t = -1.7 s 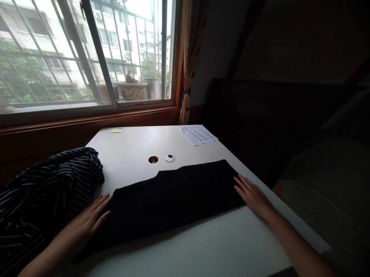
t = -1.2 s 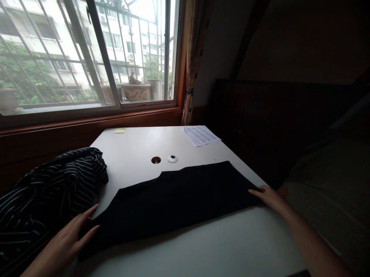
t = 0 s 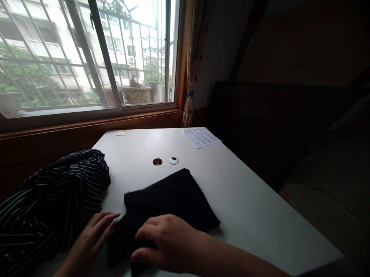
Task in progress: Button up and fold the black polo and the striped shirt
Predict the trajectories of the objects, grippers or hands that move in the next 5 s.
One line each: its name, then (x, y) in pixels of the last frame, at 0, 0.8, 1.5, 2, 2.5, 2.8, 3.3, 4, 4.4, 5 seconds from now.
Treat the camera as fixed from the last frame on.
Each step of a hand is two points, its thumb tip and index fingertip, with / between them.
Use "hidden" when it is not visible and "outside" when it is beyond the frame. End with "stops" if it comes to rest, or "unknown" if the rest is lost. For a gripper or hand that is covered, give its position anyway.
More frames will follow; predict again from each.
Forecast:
black polo shirt: (168, 206) (168, 215) (194, 203) (194, 203) (194, 203) (188, 214) (187, 212) (188, 211) stops
left hand: (113, 226)/(120, 215) (115, 227)/(122, 215) (147, 205)/(150, 198) (167, 194)/(162, 193) (162, 179)/(157, 180) (150, 192)/(150, 187) (149, 199)/(153, 191) (192, 167)/(192, 165) (198, 163)/(196, 161) (198, 165)/(198, 164)
right hand: (138, 255)/(141, 234) (207, 191)/(204, 176) (205, 245)/(204, 238) (199, 247)/(202, 250) (218, 246)/(214, 246) (192, 273)/(193, 275) (189, 261)/(190, 258) (227, 194)/(225, 188) (228, 193)/(225, 190) (229, 193)/(227, 190)

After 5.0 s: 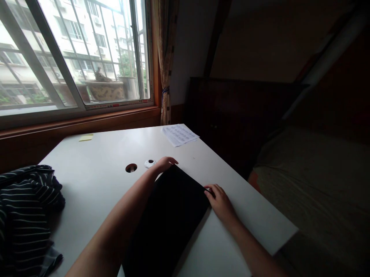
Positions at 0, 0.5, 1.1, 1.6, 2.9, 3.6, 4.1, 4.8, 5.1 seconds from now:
black polo shirt: (169, 217) (169, 216) (168, 215) (166, 218) (168, 222) (160, 223) (157, 225) (162, 222) (162, 219)
left hand: (176, 165)/(177, 164) (169, 167)/(178, 166) (169, 163)/(175, 165) (183, 176)/(187, 168) (182, 176)/(184, 166) (177, 240)/(189, 220) (144, 263)/(151, 231) (148, 255)/(159, 229) (147, 253)/(157, 229)
right hand: (207, 191)/(204, 189) (208, 191)/(205, 189) (208, 191)/(205, 189) (209, 191)/(207, 188) (191, 211)/(191, 189) (204, 202)/(196, 189) (201, 198)/(194, 188) (151, 193)/(149, 180) (157, 176)/(157, 166)

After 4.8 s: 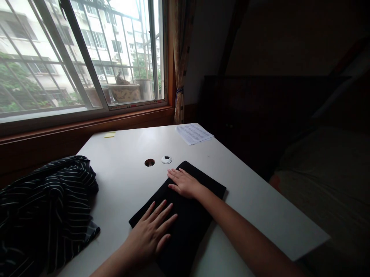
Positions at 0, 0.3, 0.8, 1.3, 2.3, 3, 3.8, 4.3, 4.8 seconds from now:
left hand: (169, 238)/(179, 217) (168, 236)/(178, 216) (168, 237)/(176, 215) (168, 236)/(175, 213) (163, 227)/(167, 205) (136, 205)/(136, 190) (133, 200)/(133, 186) stops
right hand: (169, 186)/(167, 174) (174, 171)/(173, 162) (184, 158)/(184, 150) (180, 221)/(174, 202) (178, 267)/(173, 208) (190, 215)/(186, 190) (150, 226)/(147, 202) outside/(128, 253) (176, 199)/(174, 185)

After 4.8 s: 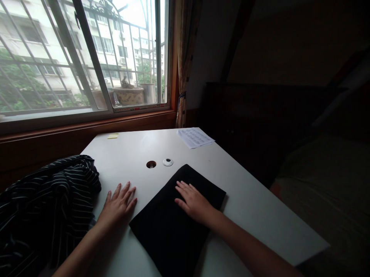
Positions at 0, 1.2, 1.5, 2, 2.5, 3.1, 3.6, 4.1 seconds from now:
black polo shirt: (179, 215) (176, 214) (176, 216) (178, 216) (174, 213) (174, 213) stops
left hand: (134, 200)/(135, 188) (149, 182)/(152, 180) (174, 167)/(177, 166) (183, 165)/(188, 165) (168, 160)/(168, 159) (167, 166)/(165, 162) (154, 166)/(151, 159) (170, 172)/(169, 163)
right hand: (177, 201)/(175, 187) (188, 168)/(188, 166) (188, 170)/(188, 168) (190, 170)/(193, 167) (204, 176)/(203, 172) (197, 187)/(199, 174) (198, 185)/(197, 173) (169, 220)/(169, 199)

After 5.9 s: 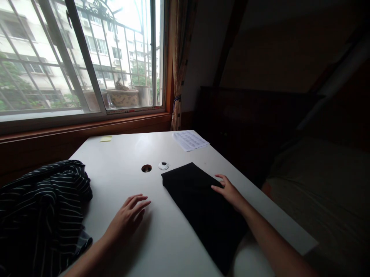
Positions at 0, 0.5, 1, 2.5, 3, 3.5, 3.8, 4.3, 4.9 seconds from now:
black polo shirt: (203, 208) (236, 194) (237, 194) (238, 187) (234, 188) (234, 190) (235, 190) (236, 191) (232, 186)
right hand: (213, 185)/(215, 176) (246, 178)/(249, 173) (237, 183)/(236, 178) (203, 166)/(202, 165) (203, 183)/(207, 173) (234, 185)/(232, 176) (239, 191)/(240, 181) (238, 195)/(239, 184) (233, 189)/(235, 180)

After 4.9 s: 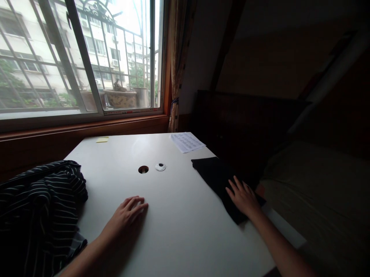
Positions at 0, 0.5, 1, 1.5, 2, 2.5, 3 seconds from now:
left hand: (141, 212)/(149, 206) (140, 212)/(149, 206) (141, 212)/(149, 205) (140, 212)/(149, 205) (140, 212)/(149, 206) (104, 193)/(113, 183) unknown
right hand: (228, 190)/(230, 181) (241, 207)/(236, 197) (238, 195)/(240, 183) (208, 191)/(210, 179) (212, 203)/(216, 188) (192, 205)/(192, 187) (188, 202)/(185, 188)

